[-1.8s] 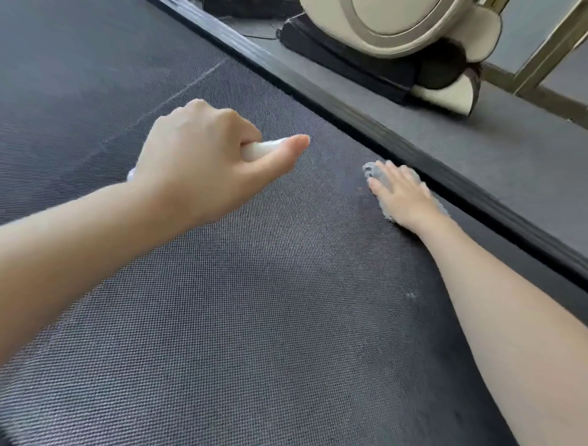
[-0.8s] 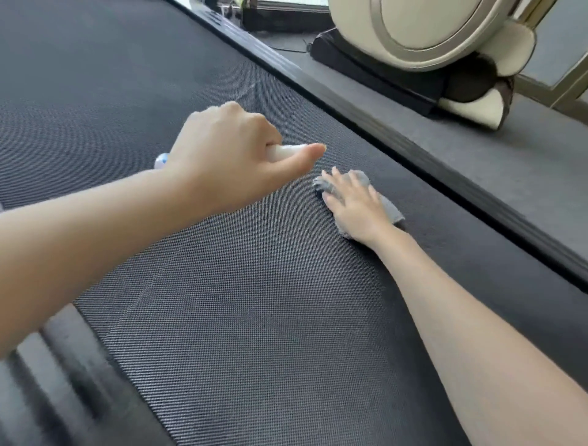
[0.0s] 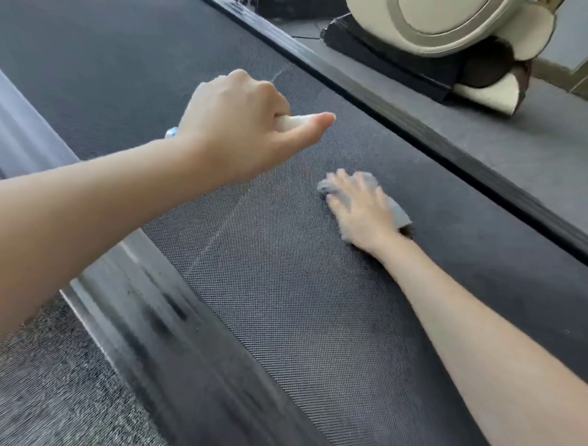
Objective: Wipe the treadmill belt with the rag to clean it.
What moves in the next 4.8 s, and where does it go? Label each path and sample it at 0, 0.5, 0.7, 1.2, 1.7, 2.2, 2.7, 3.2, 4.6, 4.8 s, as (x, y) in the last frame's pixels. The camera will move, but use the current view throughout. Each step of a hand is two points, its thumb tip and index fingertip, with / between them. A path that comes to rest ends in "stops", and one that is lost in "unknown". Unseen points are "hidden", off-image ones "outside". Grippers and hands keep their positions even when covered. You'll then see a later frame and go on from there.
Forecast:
white and blue spray bottle: (248, 129) (331, 154) (381, 173) (394, 173) (367, 212) (416, 251) (380, 241) (401, 218) (387, 220) (394, 218)
gray rag: (363, 208) (329, 354) (383, 408) (368, 358) (490, 253) (403, 408) (492, 280) (502, 281) (455, 246) (439, 293)
left hand: (329, 111)/(254, 133) (420, 140)/(336, 156) (477, 167)/(384, 180) (481, 163)/(394, 174) (439, 196)/(362, 214) (524, 232)/(406, 250) (472, 242)/(374, 242) (475, 216)/(420, 226) (459, 217)/(391, 226) (471, 218)/(397, 225)
right hand: (332, 193)/(334, 171) (294, 387)/(272, 337) (345, 440)/(323, 379) (333, 382)/(314, 328) (463, 235)/(467, 218) outside/(338, 392) (460, 262)/(462, 237) (473, 258)/(475, 235) (428, 231)/(430, 208) (405, 292)/(394, 251)

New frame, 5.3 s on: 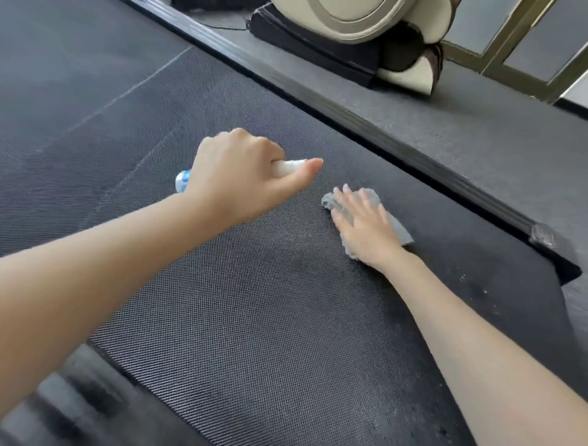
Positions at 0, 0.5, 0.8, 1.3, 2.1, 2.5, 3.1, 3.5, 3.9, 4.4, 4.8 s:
white and blue spray bottle: (246, 173) (247, 174) (265, 147) (296, 136) (238, 118) (242, 130) (257, 134) (252, 130) (251, 135) (257, 112) (230, 118)
gray rag: (365, 223) (378, 229) (359, 229) (363, 221) (297, 163) (289, 187) (290, 205) (346, 183) (370, 180) (307, 168) (291, 192)
left hand: (316, 161)/(255, 183) (316, 162)/(255, 184) (325, 135)/(279, 155) (350, 118)/(313, 140) (291, 100)/(247, 126) (296, 115)/(250, 138) (312, 123)/(264, 142) (311, 117)/(261, 139) (307, 123)/(257, 144) (314, 100)/(266, 122) (287, 103)/(238, 125)
right hand: (332, 208)/(334, 187) (346, 215)/(351, 192) (330, 220)/(326, 192) (336, 211)/(332, 187) (264, 152)/(263, 132) (261, 191)/(250, 164) (263, 208)/(252, 181) (320, 174)/(322, 152) (346, 166)/(351, 150) (278, 158)/(274, 140) (262, 190)/(256, 161)

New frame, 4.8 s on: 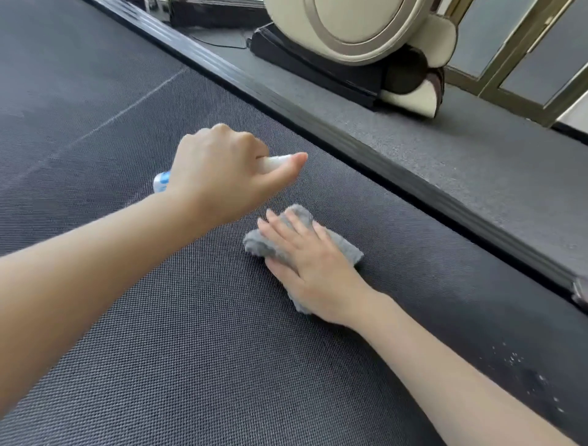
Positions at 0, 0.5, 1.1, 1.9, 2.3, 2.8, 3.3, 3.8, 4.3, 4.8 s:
white and blue spray bottle: (228, 172) (232, 171) (245, 187) (246, 210) (244, 257) (297, 362) hidden outside outside outside
gray rag: (301, 254) (306, 234) (328, 231) (285, 299) outside (388, 335) (566, 419) outside outside outside
left hand: (303, 154)/(238, 180) (307, 156)/(241, 181) (321, 172)/(255, 195) (343, 197)/(260, 219) (368, 252)/(263, 268) (438, 322)/(310, 363) unknown
right hand: (266, 252)/(259, 213) (271, 230)/(269, 198) (293, 226)/(289, 197) (244, 299)/(242, 253) outside/(168, 391) (351, 329)/(348, 282) (528, 408)/(512, 355) outside/(562, 438) outside outside

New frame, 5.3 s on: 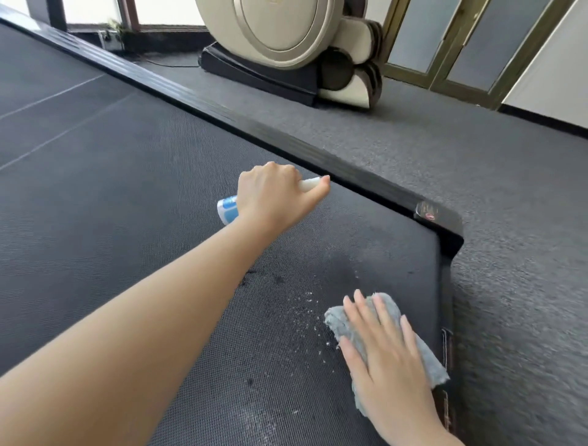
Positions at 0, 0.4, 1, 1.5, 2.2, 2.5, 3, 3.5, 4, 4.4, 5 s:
white and blue spray bottle: (271, 197) (297, 182) (312, 186) (234, 207) (179, 370) (193, 445) (42, 325) outside outside (25, 299) (54, 291)
gray rag: (382, 350) (384, 346) (384, 341) (383, 348) (383, 345) (382, 345) (275, 433) (162, 363) (293, 288) (229, 349) (280, 282)
left hand: (326, 176)/(291, 197) (341, 159)/(314, 176) (360, 168)/(328, 184) (291, 189)/(248, 209) (278, 375)/(196, 375) outside (162, 278)/(67, 322) (125, 255)/(14, 304) (116, 261)/(22, 312) (145, 249)/(45, 297) (162, 248)/(71, 292)
right hand: (344, 330)/(344, 299) (346, 324)/(346, 296) (344, 324)/(344, 298) (348, 339)/(346, 290) (344, 331)/(346, 293) (342, 333)/(345, 295) outside/(216, 399) (106, 387)/(100, 331) (255, 284)/(254, 252) (185, 377)/(163, 331) (247, 275)/(242, 246)

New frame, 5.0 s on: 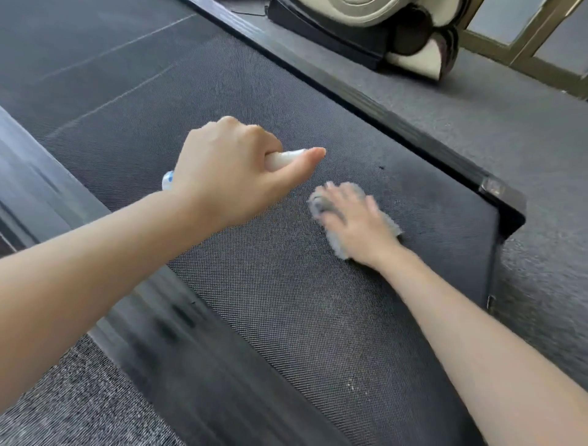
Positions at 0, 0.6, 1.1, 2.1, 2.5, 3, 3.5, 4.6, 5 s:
white and blue spray bottle: (241, 168) (257, 128) (275, 135) (330, 139) (354, 156) (342, 164) (334, 181) (319, 201) (343, 196)
gray rag: (353, 220) (289, 284) (287, 285) (391, 174) (379, 204) (426, 195) (381, 271) (421, 242) (358, 308)
left hand: (319, 149)/(246, 174) (346, 104)/(264, 138) (352, 112)/(282, 145) (382, 124)/(333, 145) (405, 144)/(357, 160) (400, 154)/(344, 170) (395, 171)/(334, 190) (390, 190)/(322, 210) (422, 183)/(350, 204)
right hand: (327, 208)/(323, 185) (257, 290)/(241, 252) (264, 299)/(240, 262) (368, 167)/(361, 148) (360, 208)/(346, 181) (403, 186)/(395, 168) (360, 284)/(339, 252) (396, 236)/(383, 208) (330, 322)/(304, 284)

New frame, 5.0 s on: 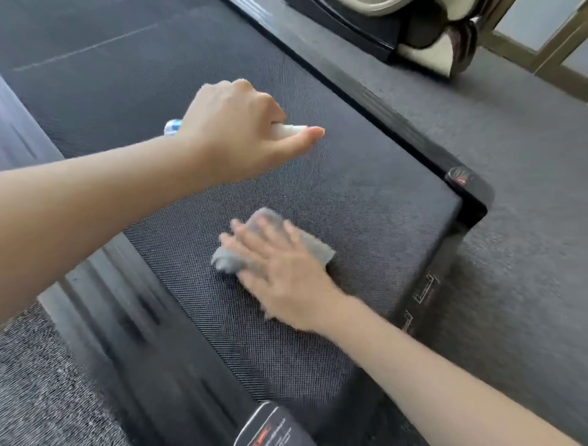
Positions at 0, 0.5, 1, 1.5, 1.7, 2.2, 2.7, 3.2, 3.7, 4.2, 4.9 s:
white and blue spray bottle: (241, 131) (242, 143) (242, 163) (247, 165) (254, 162) (259, 147) (250, 149) (251, 135) (235, 140) (230, 134) (199, 152)
gray rag: (272, 257) (313, 279) (407, 223) (406, 223) (407, 223) (370, 212) (333, 216) (346, 221) (326, 196) (292, 265) (255, 249)
left hand: (319, 126)/(252, 143) (318, 142)/(253, 156) (315, 168)/(252, 175) (315, 160)/(259, 177) (320, 155)/(266, 170) (328, 132)/(266, 153) (317, 134)/(254, 154) (320, 115)/(255, 139) (302, 121)/(243, 144) (303, 119)/(244, 139) (269, 147)/(211, 158)
right hand: (240, 264)/(223, 228) (284, 283)/(272, 242) (386, 211)/(390, 189) (385, 212)/(391, 187) (385, 212)/(390, 187) (345, 201)/(344, 175) (306, 209)/(300, 181) (320, 213)/(313, 183) (305, 187)/(296, 162) (272, 279)/(246, 251) (227, 258)/(202, 228)

